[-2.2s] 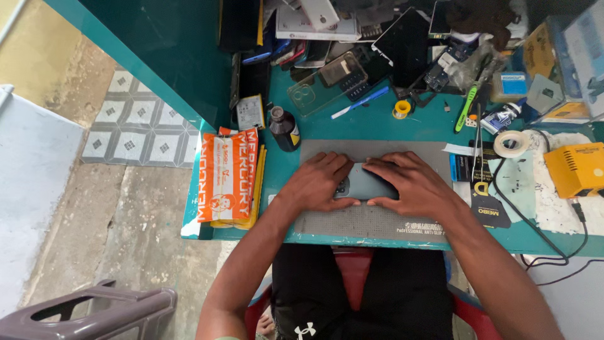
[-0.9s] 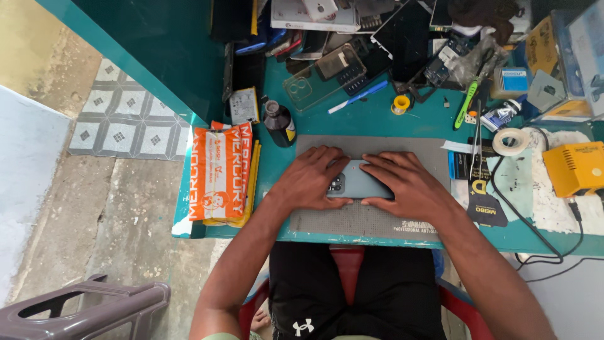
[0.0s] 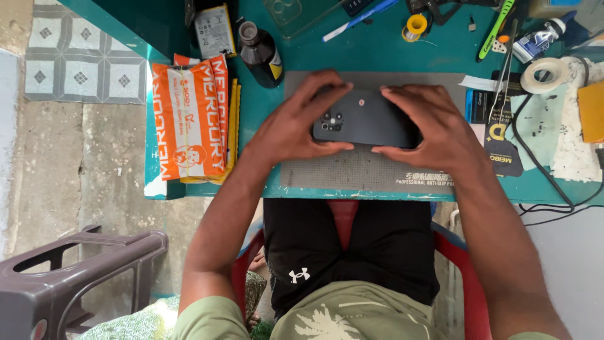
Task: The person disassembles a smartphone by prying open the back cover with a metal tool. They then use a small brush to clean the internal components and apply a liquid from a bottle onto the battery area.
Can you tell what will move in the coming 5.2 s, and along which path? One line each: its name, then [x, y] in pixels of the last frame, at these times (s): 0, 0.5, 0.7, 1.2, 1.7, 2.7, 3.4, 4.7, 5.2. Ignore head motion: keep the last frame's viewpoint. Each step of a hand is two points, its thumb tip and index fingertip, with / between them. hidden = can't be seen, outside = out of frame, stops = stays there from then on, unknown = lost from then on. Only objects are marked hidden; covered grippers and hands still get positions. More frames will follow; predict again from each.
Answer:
dark smartphone: [364, 118] [367, 98] [366, 100] [347, 98] [347, 95] [355, 107] [356, 107] [354, 109] [359, 107]
dark phone back cover: [364, 116] [368, 95] [368, 98] [349, 95] [349, 93] [358, 102] [361, 100] [361, 100] [395, 76]
left hand: [347, 149]/[351, 87] [344, 110]/[358, 62] [365, 132]/[356, 58] [334, 101]/[346, 60] [338, 101]/[345, 57] [354, 126]/[344, 67] [366, 130]/[349, 66] [365, 131]/[351, 69] [359, 134]/[351, 75]
right hand: [379, 151]/[386, 92] [368, 138]/[397, 86] [370, 143]/[388, 100] [387, 142]/[386, 119] [385, 147]/[386, 128] [380, 136]/[379, 119] [388, 132]/[386, 122] [385, 127]/[393, 118] [430, 102]/[436, 98]

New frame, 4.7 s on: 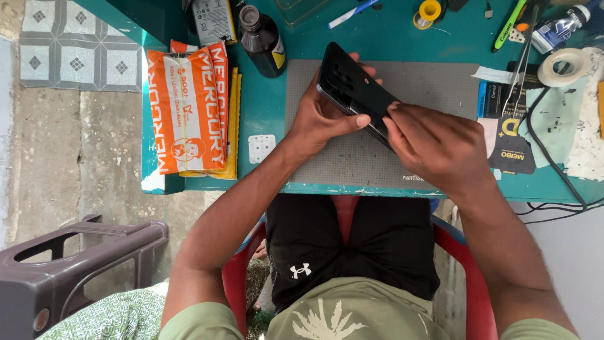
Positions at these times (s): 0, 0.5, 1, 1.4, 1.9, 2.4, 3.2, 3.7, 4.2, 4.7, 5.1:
dark smartphone: [357, 100] [362, 98] [357, 96] [355, 103] [368, 102] [385, 98] [342, 76] [340, 84] [349, 79] [361, 85] [363, 89]
dark phone back cover: [364, 91] [404, 66] [516, 35] [483, 35] stops
metal tweezers: [520, 72] [520, 72] [520, 72] [520, 72] [520, 72] [520, 72] [520, 72] [517, 61] [553, 58] [476, 134] [469, 159]
left hand: [368, 124]/[355, 55] [361, 127]/[355, 62] [348, 109]/[356, 53] [344, 106]/[359, 58] [386, 144]/[353, 54] [373, 107]/[389, 71] [324, 58]/[345, 90] [327, 69]/[342, 98] [343, 61]/[353, 84] [356, 68]/[381, 77] [360, 71]/[377, 85]
right hand: [390, 120]/[398, 110] [439, 93]/[447, 89] [539, 44]/[545, 24] [493, 61]/[521, 30] [365, 179]/[391, 102] [408, 139]/[420, 115] [500, 96]/[514, 93] [511, 97]/[524, 97] [545, 79]/[536, 80] [407, 145]/[416, 130] [401, 156]/[415, 142]

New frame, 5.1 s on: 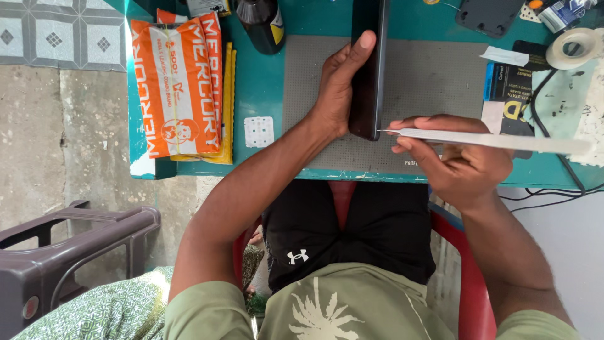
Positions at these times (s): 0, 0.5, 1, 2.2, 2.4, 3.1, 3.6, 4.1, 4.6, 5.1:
metal tweezers: [486, 140] [476, 143] [476, 132] [574, 57] stops
metal pry tool with blue-black handle: [494, 98] [494, 98] [494, 98] [494, 98] [494, 98] [491, 92] [465, 96] [453, 134] [454, 134] [461, 119]
left hand: [366, 43]/[383, 60] [373, 46]/[377, 65] [363, 45]/[370, 48] [356, 41]/[360, 59] [352, 41]/[357, 62] [355, 40]/[361, 60] [351, 40]/[366, 49] [355, 50]/[363, 55] [355, 52]/[361, 61] [361, 52]/[364, 52]
right hand: [409, 137]/[425, 122] [408, 133]/[418, 122] [411, 122]/[420, 115] [555, 74]/[572, 72] [517, 85]/[529, 87] [481, 90]/[500, 89] [424, 103]/[451, 90] [415, 117]/[419, 121] [414, 113]/[413, 112] [407, 114]/[418, 110]

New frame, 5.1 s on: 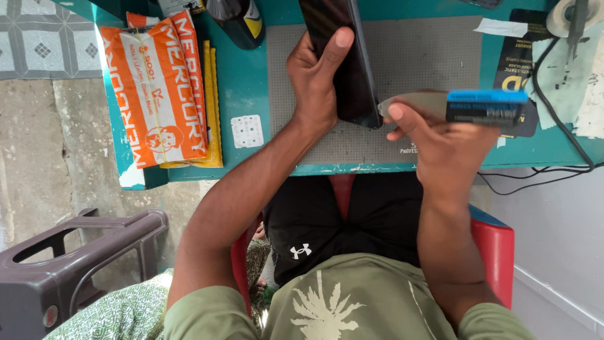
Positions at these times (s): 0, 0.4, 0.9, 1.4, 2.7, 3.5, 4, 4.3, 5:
dark smartphone: [347, 59] [352, 57] [351, 55] [348, 49] [349, 42] [347, 45] [345, 46] [347, 49] [333, 47]
metal pry tool with blue-black handle: [451, 107] [428, 85] [405, 87] [485, 60] [492, 58] stops
left hand: [342, 40]/[348, 39] [349, 36]/[357, 32] [347, 32]/[358, 38] [353, 31]/[353, 26] [366, 30]/[348, 30] [366, 34]/[348, 34] [357, 26]/[348, 22] [350, 22]/[350, 19] [307, 16]/[341, 51]
right hand: [395, 103]/[407, 98] [396, 94]/[394, 96] [392, 91]/[388, 94] [472, 84]/[499, 72] [383, 90]/[387, 83] [411, 84]/[415, 81] [379, 112]/[387, 89] [377, 114]/[384, 98] [518, 60]/[530, 53]

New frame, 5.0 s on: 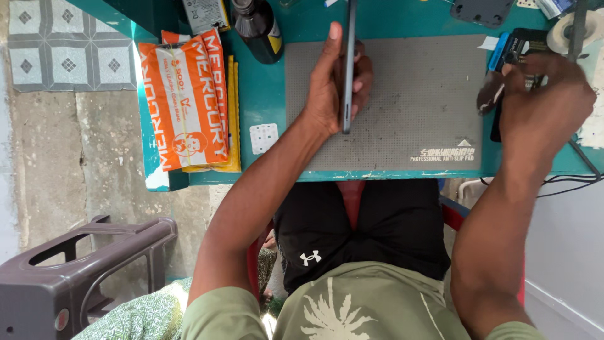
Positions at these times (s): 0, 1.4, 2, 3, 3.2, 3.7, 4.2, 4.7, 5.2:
dark smartphone: [347, 62] [382, 91] [390, 95] [357, 58] stops
left hand: [325, 35]/[353, 66] [365, 50]/[428, 79] [375, 90]/[411, 101] [371, 62]/[359, 44] [372, 57]/[359, 46] [375, 61]/[360, 51] [376, 63]/[359, 49] [375, 63]/[359, 56] [380, 65]/[364, 53]
right hand: [517, 75]/[529, 69] [400, 73]/[419, 21] [405, 51]/[417, 28] [385, 120]/[388, 106] [386, 118]/[389, 105] [384, 116]/[388, 105] [385, 112]/[388, 102] [386, 113]/[389, 103] [387, 114]/[390, 107]

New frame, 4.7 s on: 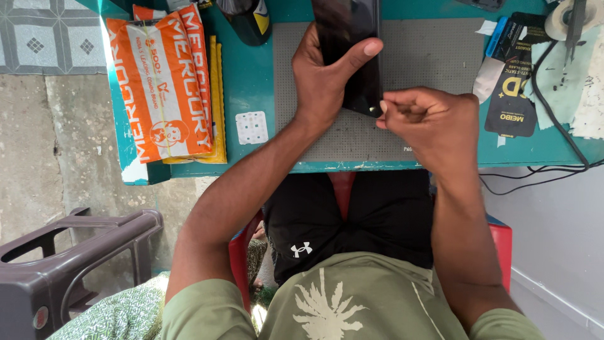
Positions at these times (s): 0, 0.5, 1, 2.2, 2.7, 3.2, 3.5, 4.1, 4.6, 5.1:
dark smartphone: [353, 42] [358, 43] [354, 42] [366, 37] [373, 37] [374, 43] [375, 44] [380, 49] [385, 55] [400, 71]
left hand: [373, 48]/[356, 41] [379, 51]/[362, 37] [374, 45]/[358, 38] [380, 57]/[368, 37] [391, 68]/[371, 39] [393, 72]/[374, 39] [395, 73]/[375, 39] [397, 78]/[378, 45] [400, 92]/[384, 44] [401, 113]/[375, 60]
right hand: [384, 103]/[387, 92] [385, 104]/[388, 97] [384, 98]/[389, 84] [407, 11]/outside [428, 0]/[418, 3] [419, 22]/outside [415, 28]/[418, 4] [426, 11]/[429, 1] [452, 19]/[445, 6] [472, 59]/[469, 47]

